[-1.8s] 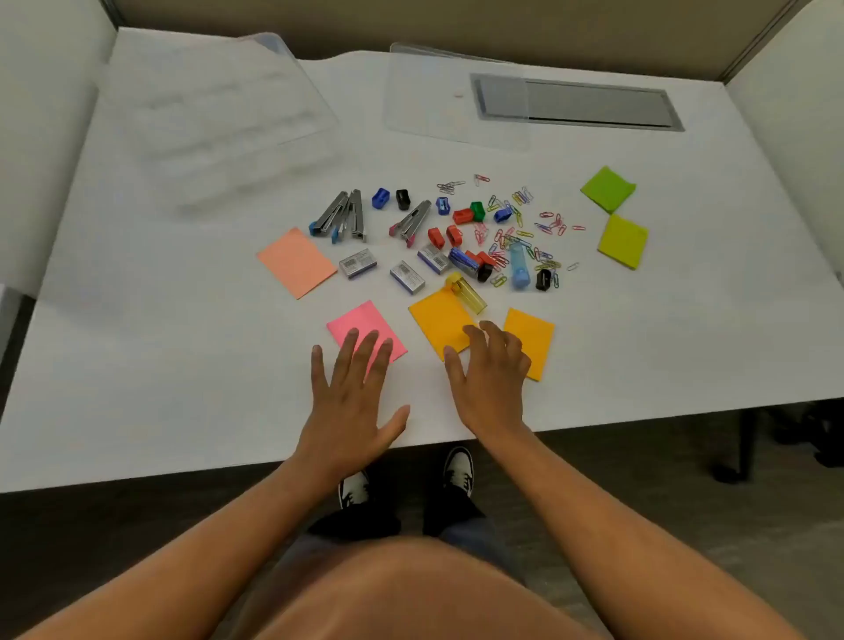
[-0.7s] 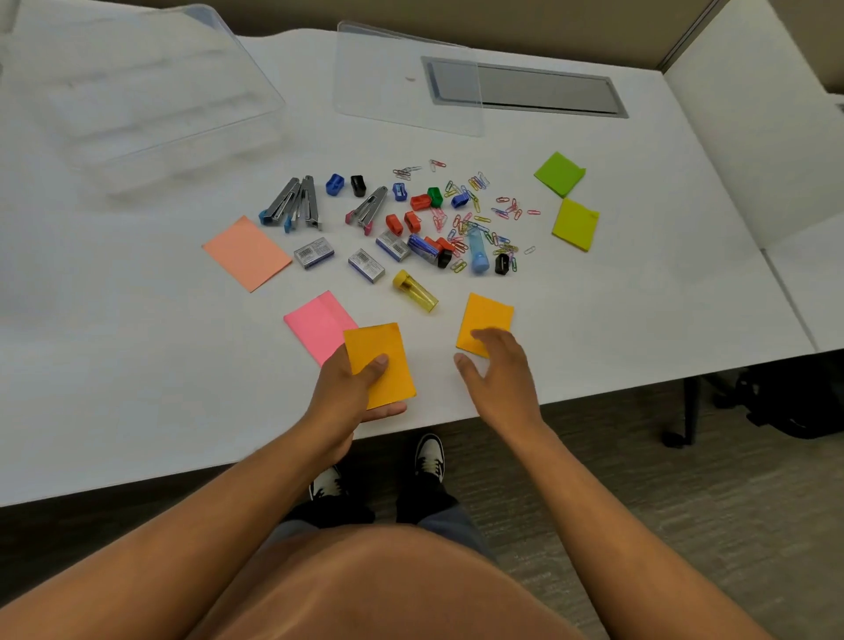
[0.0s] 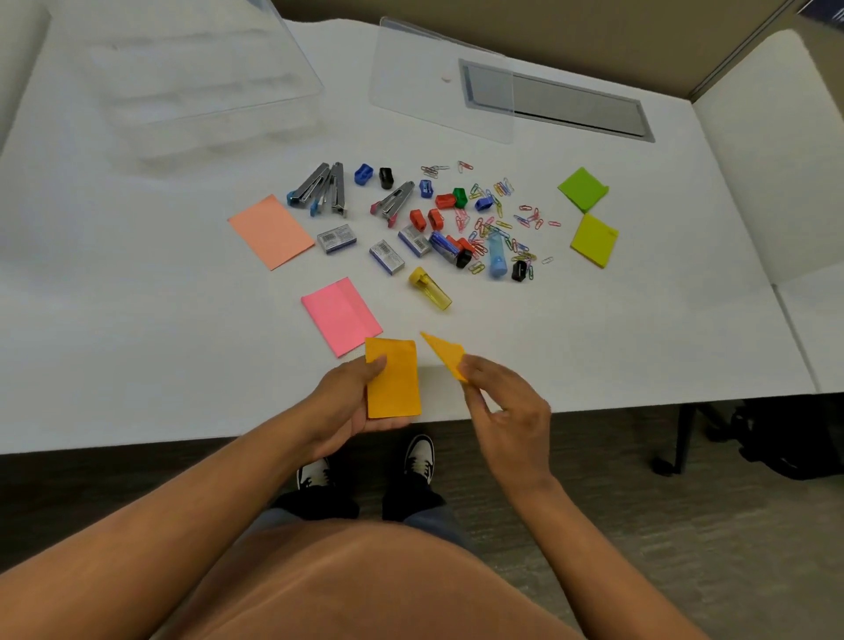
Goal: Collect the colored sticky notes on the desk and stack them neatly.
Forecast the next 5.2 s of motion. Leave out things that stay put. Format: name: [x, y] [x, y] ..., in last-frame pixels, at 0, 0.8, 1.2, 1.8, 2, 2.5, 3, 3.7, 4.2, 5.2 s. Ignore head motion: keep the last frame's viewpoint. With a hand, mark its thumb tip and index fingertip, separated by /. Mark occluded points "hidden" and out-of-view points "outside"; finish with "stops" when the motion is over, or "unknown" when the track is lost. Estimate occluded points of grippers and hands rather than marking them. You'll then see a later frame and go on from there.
orange sticky note pad: [393, 377] [248, 344] [252, 349] hidden hidden hidden hidden hidden hidden hidden
orange sticky note pad: [447, 355] [239, 347] [248, 348] hidden hidden hidden hidden hidden hidden hidden
pink sticky note pad: [342, 315] [339, 345] [318, 317] [184, 323] [172, 338] [205, 297] [198, 259] [474, 243] [528, 239] [545, 216]
peach sticky note pad: [272, 231] [272, 231] [272, 231] [262, 228] [250, 268] [216, 275] [223, 261] [499, 255] [549, 250] [551, 220]
yellow sticky note pad: [595, 240] [595, 240] [595, 240] [595, 240] [595, 240] [595, 240] [595, 240] [595, 240] [597, 235] [573, 230]
left hand: [386, 357]/[394, 358] [233, 331]/[235, 319] [232, 327]/[242, 328] [152, 306]/[161, 302] [141, 324]/[149, 318] [176, 268]/[200, 263] [201, 222]/[229, 219] [491, 259]/[480, 255] [559, 245]/[532, 230] [574, 222]/[559, 214]
right hand: [467, 384]/[467, 363] [343, 434]/[338, 364] [343, 321]/[336, 301] [254, 285]/[255, 241] [284, 308]/[251, 283] [231, 293]/[181, 265] [182, 314]/[191, 189] [497, 254]/[525, 200] [580, 243]/[601, 244] [577, 197]/[588, 184]

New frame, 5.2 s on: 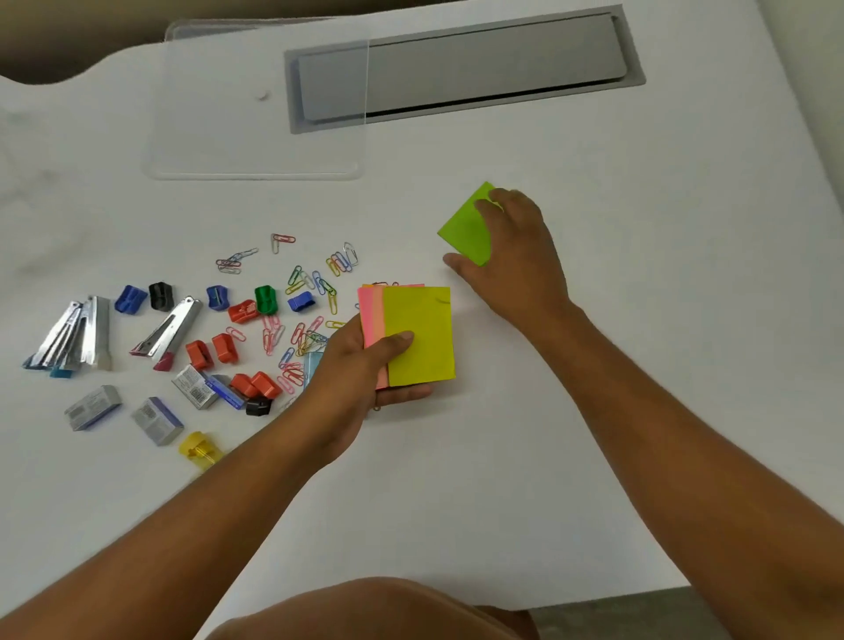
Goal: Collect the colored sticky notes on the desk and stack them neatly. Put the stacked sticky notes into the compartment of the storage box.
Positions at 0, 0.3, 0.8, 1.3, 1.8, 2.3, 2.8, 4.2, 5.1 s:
pink sticky note pad: [367, 323] [338, 330] [367, 329] [368, 419] [324, 478] [180, 508] outside hidden hidden
peach sticky note pad: [378, 327] [349, 332] [377, 337] [374, 426] [325, 486] [174, 517] outside hidden hidden
yellow sticky note pad: [419, 335] [391, 338] [390, 379] [367, 421] [335, 479] [192, 505] outside hidden hidden
green sticky note pad: [472, 226] [490, 220] [423, 347] [413, 413] [357, 464] [239, 483] outside outside outside
left hand: [408, 332]/[401, 307] [378, 336]/[373, 317] [389, 345]/[417, 337] [378, 394]/[420, 375] [351, 451]/[380, 419] [176, 609]/[266, 437] outside outside outside
right hand: [452, 253]/[484, 218] [473, 245]/[486, 252] [419, 409]/[416, 402] [362, 493]/[420, 329] [301, 565]/[328, 385] [183, 570]/[185, 405] outside outside outside

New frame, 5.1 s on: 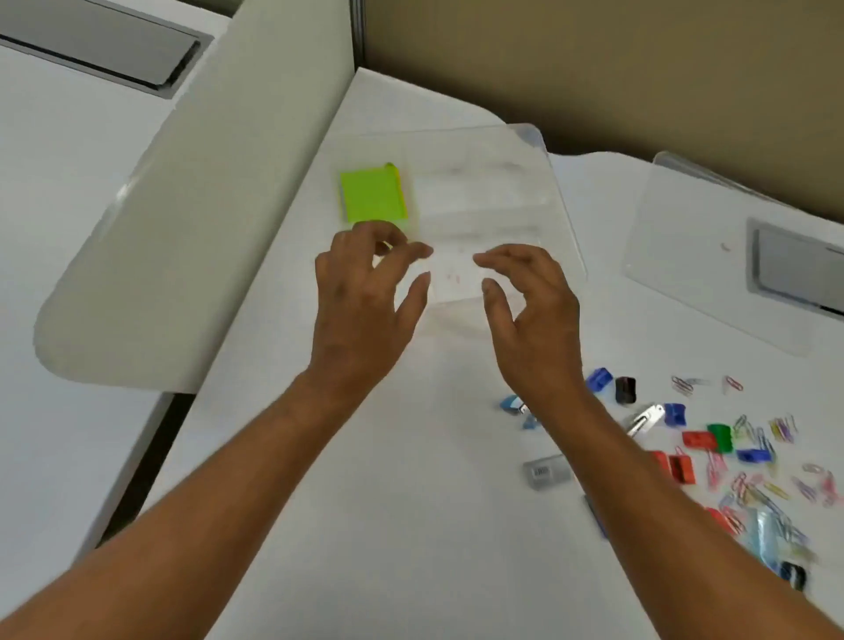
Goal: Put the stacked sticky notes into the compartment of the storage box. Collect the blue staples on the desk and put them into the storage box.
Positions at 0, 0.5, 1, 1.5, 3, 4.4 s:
blue and white staple box: [547, 471] [550, 487] [553, 504] [616, 582] [685, 622] [501, 478]
blue and white staple box: [600, 514] [600, 514] [607, 517] [613, 553] [680, 605] [515, 476]
blue and white staple box: [640, 494] [640, 494] [640, 494] [640, 494] [668, 582] [524, 469]
blue and white staple box: [697, 527] [697, 527] [697, 527] [697, 527] [697, 527] [543, 478]
left hand: [417, 277]/[417, 252] [572, 531]/[575, 486] [574, 524]/[565, 479] [655, 601]/[624, 562] outside/[720, 600] [546, 493]/[539, 455]
right hand: [496, 284]/[481, 262] [643, 550]/[631, 521] [650, 560]/[653, 514] [665, 608]/[656, 569] outside/[778, 574] [555, 507]/[553, 458]

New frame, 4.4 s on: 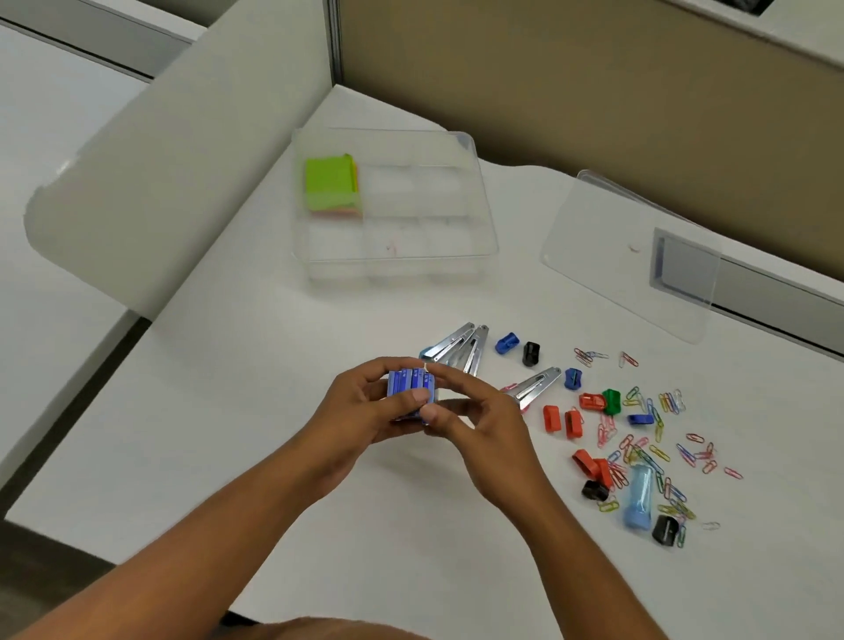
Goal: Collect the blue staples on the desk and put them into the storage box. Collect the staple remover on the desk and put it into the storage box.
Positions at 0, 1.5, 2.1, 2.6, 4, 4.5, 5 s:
blue and white staple box: [394, 389] [342, 265] [355, 262] [344, 256] [398, 178] stops
blue and white staple box: [406, 389] [340, 249] [352, 248] [370, 178] stops
blue and white staple box: [418, 389] [361, 172] [356, 162] [356, 162] hidden hidden hidden
blue and white staple box: [429, 391] [353, 166] [353, 166] [353, 166] hidden hidden hidden
pink-tipped metal stapler: [533, 388] [533, 388] [533, 388] [533, 388] [533, 388] [536, 388] [479, 450]
left hand: [423, 394]/[424, 369] [321, 211]/[322, 207] [323, 208]/[328, 202] [309, 196]/[313, 201] [516, 490]/[518, 468] [533, 407]/[522, 376] [485, 414]/[483, 418]
right hand: [425, 400]/[428, 362] [352, 190]/[361, 147] [319, 243]/[314, 195] [347, 192]/[345, 136] [510, 495]/[508, 483] [605, 519]/[602, 505] [560, 462]/[553, 437]

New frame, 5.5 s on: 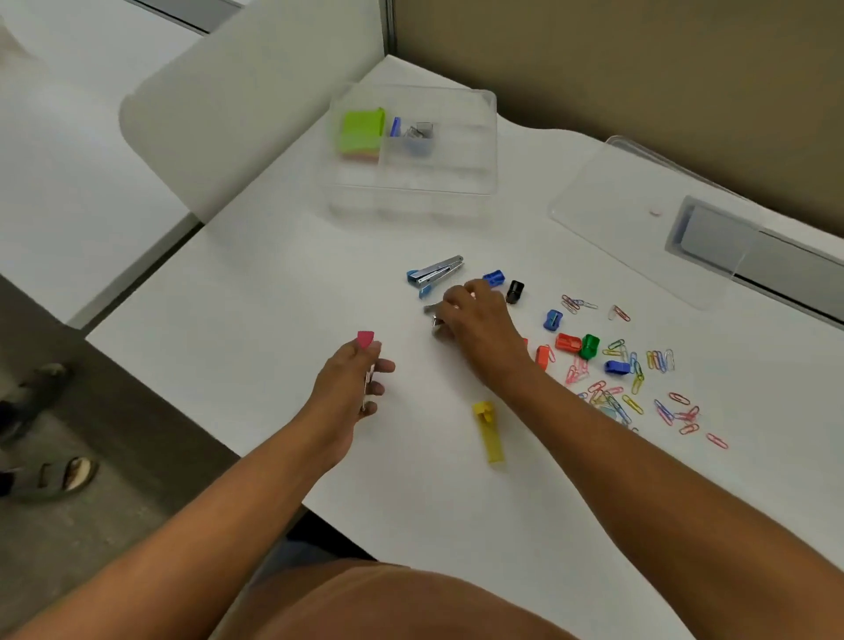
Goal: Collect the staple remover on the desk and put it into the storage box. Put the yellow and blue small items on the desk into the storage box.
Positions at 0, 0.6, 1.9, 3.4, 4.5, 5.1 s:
pink-tipped metal stapler: [367, 366] [398, 344] [337, 174] stops
white-tipped metal stapler: [439, 314] [440, 325] [350, 169] stops
blue-tipped metal stapler: [435, 272] [435, 272] [435, 272] [356, 147] [367, 176] [367, 176]
left hand: [377, 342]/[384, 345] [399, 325]/[396, 302] [330, 155]/[332, 142] [325, 241]/[321, 196] [323, 238]/[319, 198] [444, 432]/[467, 412]
right hand: [451, 327]/[445, 316] [457, 298]/[447, 289] [346, 148]/[351, 150] [354, 156]/[367, 106] [366, 164]/[356, 131] [503, 464]/[510, 442]

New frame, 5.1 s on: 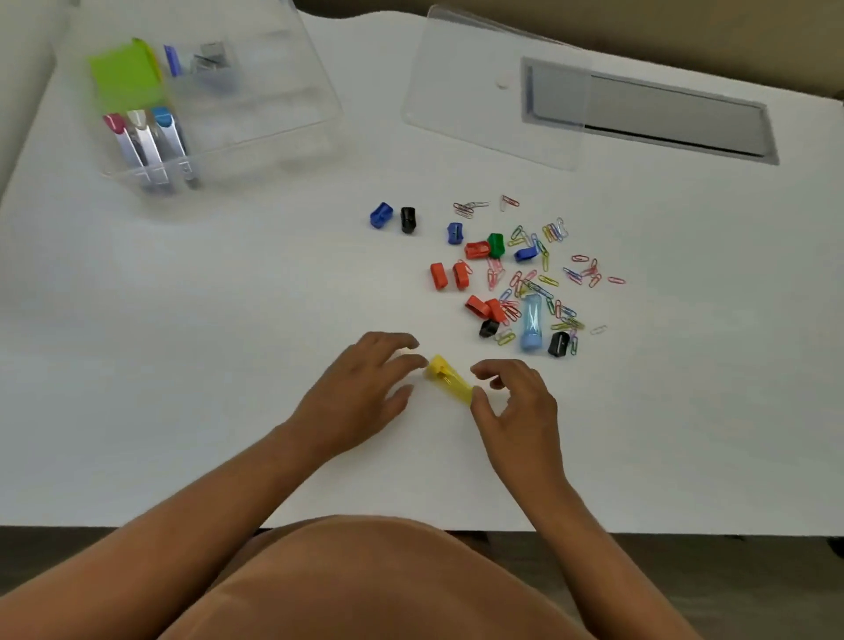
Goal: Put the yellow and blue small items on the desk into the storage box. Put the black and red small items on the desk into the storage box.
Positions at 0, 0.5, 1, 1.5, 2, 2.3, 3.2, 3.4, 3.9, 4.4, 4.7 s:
yellow tube sharpener: [451, 379] [463, 364] [403, 342] [242, 192] [247, 26] [249, 36] [253, 65] stops
light blue tube sharpener: [531, 322] [541, 323] [509, 309] [336, 198] [273, 75] [260, 2] [273, 64] stops
black pencil sharpener: [489, 329] [489, 329] [489, 329] [489, 329] [489, 329] [489, 329] [489, 329] [489, 329] [491, 345] [478, 380] [481, 379]
black pencil sharpener: [559, 344] [559, 344] [559, 344] [559, 344] [559, 344] [559, 344] [559, 344] [559, 344] [559, 344] [553, 349] [501, 367]
left hand: [407, 389]/[420, 360] [478, 387]/[455, 364] [409, 337]/[383, 299] [246, 179]/[222, 155] [259, 6]/[239, 1] [256, 30]/[230, 29] [403, 340]/[414, 333] [451, 366]/[459, 351] [504, 358]/[500, 317] [494, 368]/[503, 358] [502, 367]/[504, 354]
right hand: [474, 390]/[472, 369] [523, 333]/[554, 302] [511, 318]/[522, 286] [340, 174]/[337, 157] [267, 45]/[283, 29] outside [426, 340]/[423, 321] [491, 351]/[499, 325] [503, 350]/[504, 329] [540, 355]/[543, 332] [503, 381]/[511, 344]

